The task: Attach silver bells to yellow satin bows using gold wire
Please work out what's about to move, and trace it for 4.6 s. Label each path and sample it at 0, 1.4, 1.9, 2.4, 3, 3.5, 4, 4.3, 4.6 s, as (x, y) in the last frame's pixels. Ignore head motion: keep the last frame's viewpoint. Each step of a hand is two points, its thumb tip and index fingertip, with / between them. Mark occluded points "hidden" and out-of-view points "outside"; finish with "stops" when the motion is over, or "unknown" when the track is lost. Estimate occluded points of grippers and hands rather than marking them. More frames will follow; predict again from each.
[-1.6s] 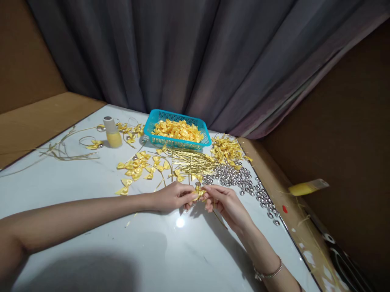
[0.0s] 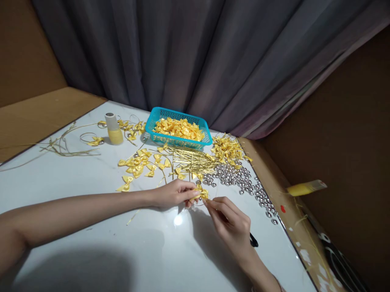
left hand: (203, 193)/(195, 203) (201, 197)/(194, 206) (198, 197)/(193, 206) (197, 192)/(189, 201) (195, 189)/(190, 199) (195, 184)/(190, 195) (194, 189)/(192, 198) stops
right hand: (211, 204)/(203, 208) (207, 199)/(204, 201) (206, 199)/(202, 197) (208, 202)/(204, 196) (201, 205)/(203, 204) (193, 214)/(196, 205) (196, 196)/(196, 195) (193, 194)/(195, 198) (193, 192)/(198, 195)

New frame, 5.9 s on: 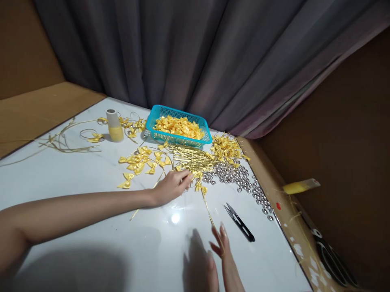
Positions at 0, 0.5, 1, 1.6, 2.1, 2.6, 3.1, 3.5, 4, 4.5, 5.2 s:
yellow satin bow with silver bell and gold wire: (195, 175) (195, 175) (195, 174) (195, 175) (194, 171) (192, 170) (194, 173) (200, 180) (202, 186) (204, 186) (205, 187)
left hand: (192, 176)/(188, 186) (192, 175)/(187, 186) (193, 174)/(188, 186) (197, 174)/(194, 185) (194, 168)/(193, 179) (196, 167)/(192, 177) (196, 170)/(190, 179) (201, 179)/(192, 190) (202, 183)/(194, 195) (206, 183)/(197, 194) (205, 186)/(196, 196)

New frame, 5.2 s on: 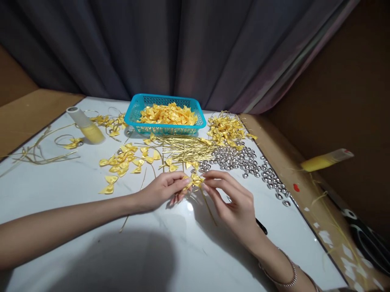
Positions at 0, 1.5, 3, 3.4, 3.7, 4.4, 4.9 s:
right hand: (209, 185)/(203, 190) (207, 191)/(204, 199) (198, 187)/(202, 198) (199, 187)/(202, 198) (199, 187)/(202, 199) (200, 187)/(203, 198) (205, 193)/(206, 202)

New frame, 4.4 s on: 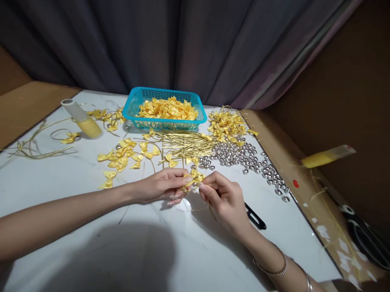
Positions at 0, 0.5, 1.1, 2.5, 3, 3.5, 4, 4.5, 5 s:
yellow satin bow with silver bell and gold wire: (194, 178) (195, 180) (196, 180) (193, 179) (194, 179) (192, 174) (191, 167) (193, 179) (191, 177)
left hand: (193, 180)/(187, 190) (194, 180)/(187, 191) (194, 182)/(189, 194) (192, 180)/(186, 192) (191, 180)/(185, 192) (191, 175)/(186, 187) (188, 168)/(190, 179) (191, 178)/(189, 189) (190, 185)/(185, 194)
right hand: (200, 182)/(203, 193) (206, 188)/(206, 198) (217, 200)/(207, 205) (204, 186)/(202, 199) (199, 187)/(203, 202) (210, 193)/(215, 202) (225, 191)/(230, 200) (223, 164)/(224, 170) (189, 180)/(195, 190)

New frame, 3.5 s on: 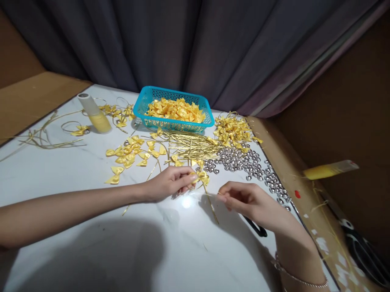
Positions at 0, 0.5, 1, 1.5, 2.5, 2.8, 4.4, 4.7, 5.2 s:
yellow satin bow with silver bell and gold wire: (199, 176) (198, 169) (199, 181) (198, 179) (196, 185) (196, 186) (200, 189) stops
left hand: (198, 177)/(192, 189) (195, 170)/(197, 181) (198, 180)/(194, 191) (197, 186)/(191, 195) (197, 184)/(194, 192) (197, 186)/(193, 193) (199, 190)/(191, 198) (198, 191)/(192, 199) (198, 190)/(195, 200)
right hand: (216, 196)/(220, 206) (233, 196)/(237, 205) (232, 170)/(232, 175) (196, 182)/(201, 192) (195, 179)/(203, 192) (199, 173)/(207, 188) (260, 161)/(245, 177) (206, 178)/(217, 190) (202, 193)/(221, 188)

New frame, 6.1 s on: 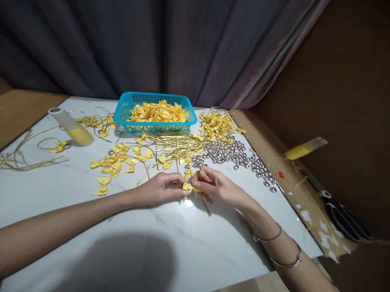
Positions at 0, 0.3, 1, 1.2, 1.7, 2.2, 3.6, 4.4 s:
left hand: (188, 193)/(186, 194) (188, 189)/(187, 194) (188, 191)/(187, 193) (188, 190)/(187, 192) (185, 180)/(187, 194) (188, 191)/(187, 194) (188, 190)/(188, 194) (186, 187)/(188, 193)
right hand: (191, 182)/(207, 183) (190, 186)/(208, 182) (192, 185)/(209, 180) (194, 183)/(212, 180) (196, 184)/(212, 183) (194, 184)/(214, 182) (195, 186)/(213, 183) (194, 187)/(215, 186)

